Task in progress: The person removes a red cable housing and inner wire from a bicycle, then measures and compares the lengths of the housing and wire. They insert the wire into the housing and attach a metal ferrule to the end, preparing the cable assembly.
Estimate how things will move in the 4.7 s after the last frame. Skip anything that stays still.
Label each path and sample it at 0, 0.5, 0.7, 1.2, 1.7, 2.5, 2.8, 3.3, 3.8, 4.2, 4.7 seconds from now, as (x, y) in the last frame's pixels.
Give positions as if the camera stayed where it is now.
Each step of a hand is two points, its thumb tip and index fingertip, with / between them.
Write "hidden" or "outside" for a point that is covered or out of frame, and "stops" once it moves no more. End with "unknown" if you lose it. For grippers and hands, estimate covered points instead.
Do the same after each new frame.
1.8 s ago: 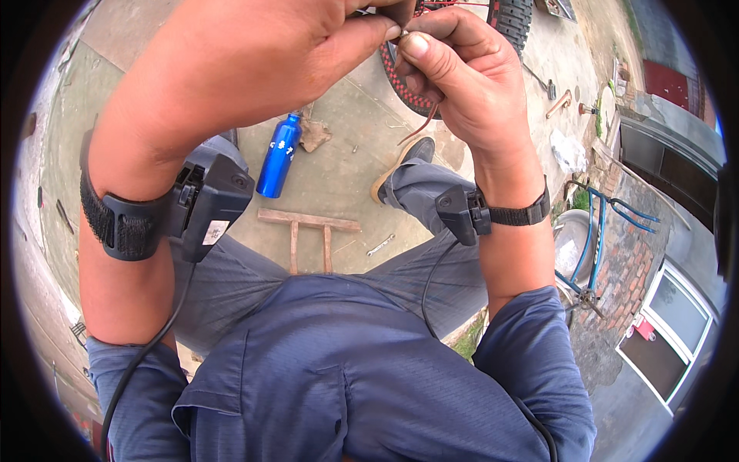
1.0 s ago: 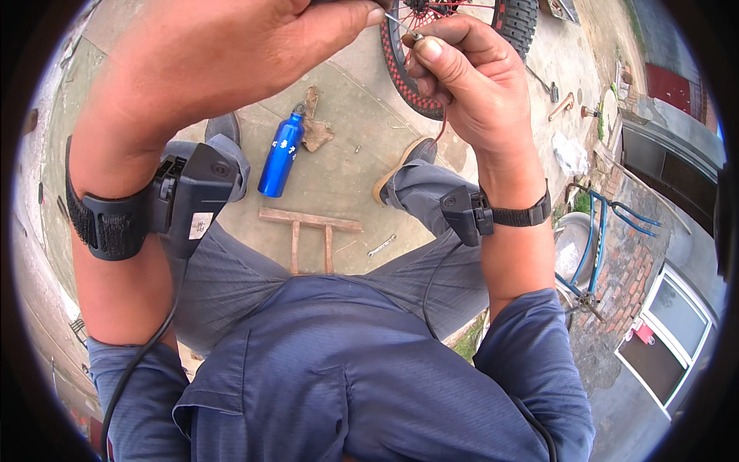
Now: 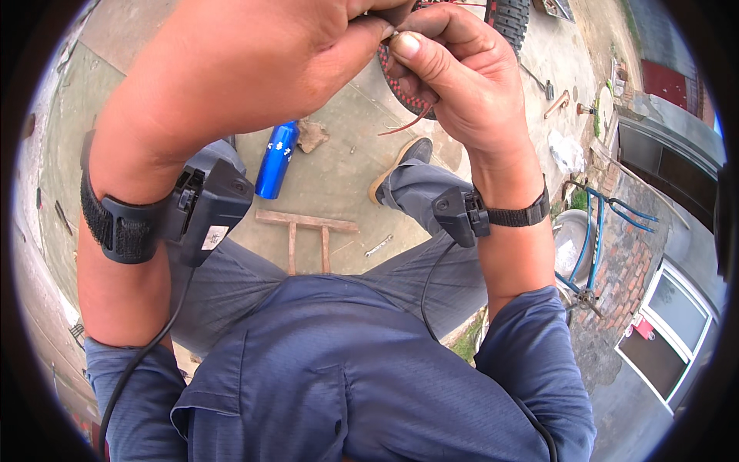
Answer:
red cable housing: (419, 118) (440, 126) (413, 118) (430, 121) (450, 132) (423, 119) (451, 136) (443, 133) (422, 118) (426, 120) (445, 128)
thin steel inner wire: (393, 31) (389, 29) (389, 35) (390, 38) (381, 21) (397, 36) (392, 31) (385, 28) (388, 31) (386, 26) (391, 31)
left hand: (367, 24)/(372, 19) (359, 20)/(369, 11) (368, 29)/(366, 22) (354, 34)/(348, 27) (355, 8)/outside (370, 35)/(375, 27) (361, 25)/(371, 17) (347, 26)/(366, 14) (356, 24)/(371, 12) (352, 9)/(368, 2) (352, 16)/(366, 10)

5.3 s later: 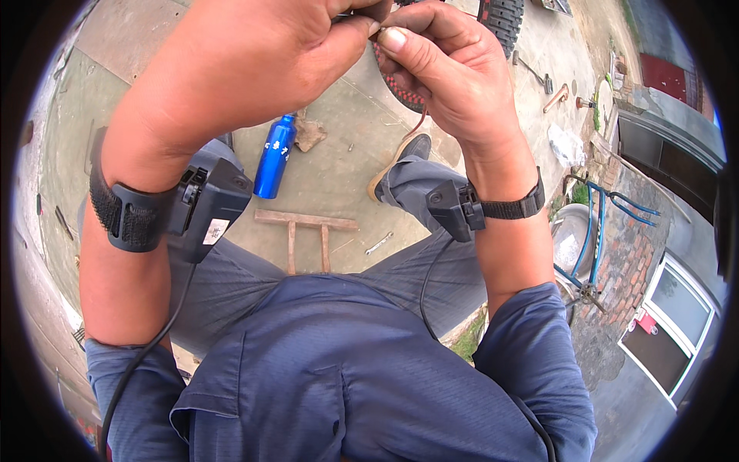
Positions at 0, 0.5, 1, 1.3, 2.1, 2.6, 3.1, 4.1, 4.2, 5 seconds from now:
red cable housing: (423, 117) (434, 110) (444, 112) (441, 115) (487, 152) (545, 191) (584, 247) (573, 191) (573, 191) (596, 180)
thin steel inner wire: (379, 29) (390, 7) hidden hidden (689, 160) (684, 240) (677, 248) (410, 322) (407, 317) (376, 208)
left hand: (358, 23)/(373, 16) (359, 6)/outside outside outside outside (322, 137)/(323, 123) (328, 267)/(310, 272) (384, 337)/(372, 342) (377, 335)/(364, 340) (316, 246)/(308, 238)
right hand: (388, 41)/(382, 39) (425, 26)/(412, 21) (530, 22)/(505, 7) (570, 32)/(551, 20) (665, 170)/(662, 166) (665, 234)/(666, 230) (661, 235)/(664, 230) (659, 205)/(662, 198) (660, 206)/(663, 200) (687, 221)/(692, 214)

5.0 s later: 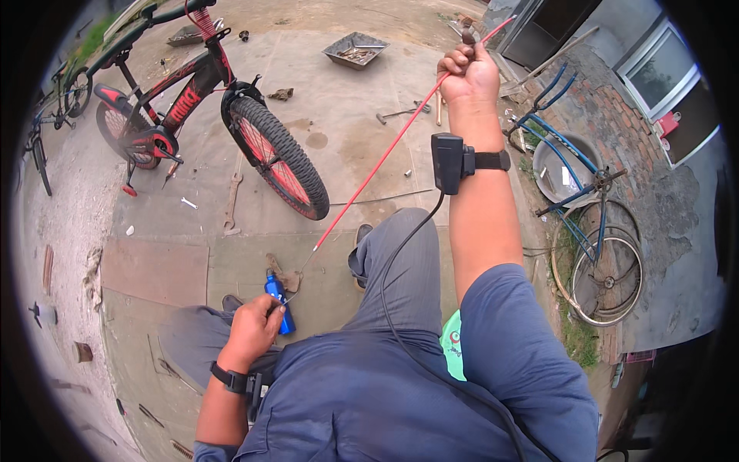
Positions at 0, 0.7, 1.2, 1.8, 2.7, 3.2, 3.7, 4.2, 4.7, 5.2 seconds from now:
red cable housing: (401, 136) (413, 122) (401, 122) (416, 143) (360, 158) (355, 123) (334, 116) (207, 143) (185, 252) (196, 213)
thin steel inner wire: (300, 275) (285, 263) (286, 266) (294, 269) (301, 283) (294, 289) (276, 293) (177, 287) (97, 274) (172, 242)
left hand: (282, 312)/(277, 311) (255, 291)/(252, 291) (263, 300)/(268, 273) (285, 290)/(288, 285) (298, 295)/(302, 293) (295, 295)/(300, 298) (289, 289)/(290, 287) (275, 274)/(265, 262) (202, 242)/(206, 233) (143, 223)/(149, 217)
right hand: (480, 42)/(467, 37) (501, 18)/(489, 13) (491, 12)/(473, 5) (495, 55)/(471, 45) (392, 90)/(367, 84) (364, 102)/(336, 100) (323, 122)/(297, 127) (252, 207)/(243, 199) (262, 243)/(258, 235) (308, 199)/(306, 194)

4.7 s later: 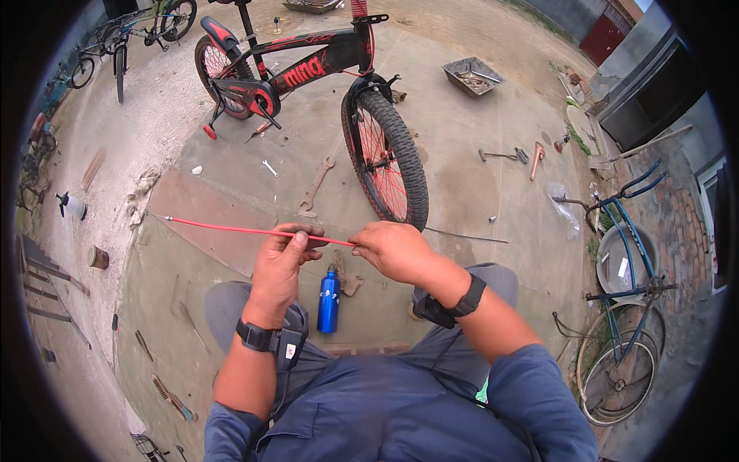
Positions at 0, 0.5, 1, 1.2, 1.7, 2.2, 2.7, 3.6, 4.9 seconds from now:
red cable housing: (271, 232) (294, 193) (292, 195) (290, 197) (281, 192) (278, 191) (275, 190) (239, 197) (244, 194)
thin steel inner wire: (156, 216) (261, 217) (364, 219) (397, 220) (391, 210) (388, 209) (388, 208) (355, 218) (337, 211)
left hand: (298, 231)/(304, 222) (228, 179)/(236, 175) (295, 198)/(298, 191) (298, 200)/(300, 193) (283, 191)/(285, 189) unknown
right hand: (359, 252)/(356, 242) (415, 223)/(414, 216) (400, 223)/(397, 222) (399, 226)/(396, 219) (408, 224)/(407, 214) (407, 221)/(407, 215) (411, 218)/(409, 211) (394, 241)/(394, 238) (386, 299)/(390, 298)

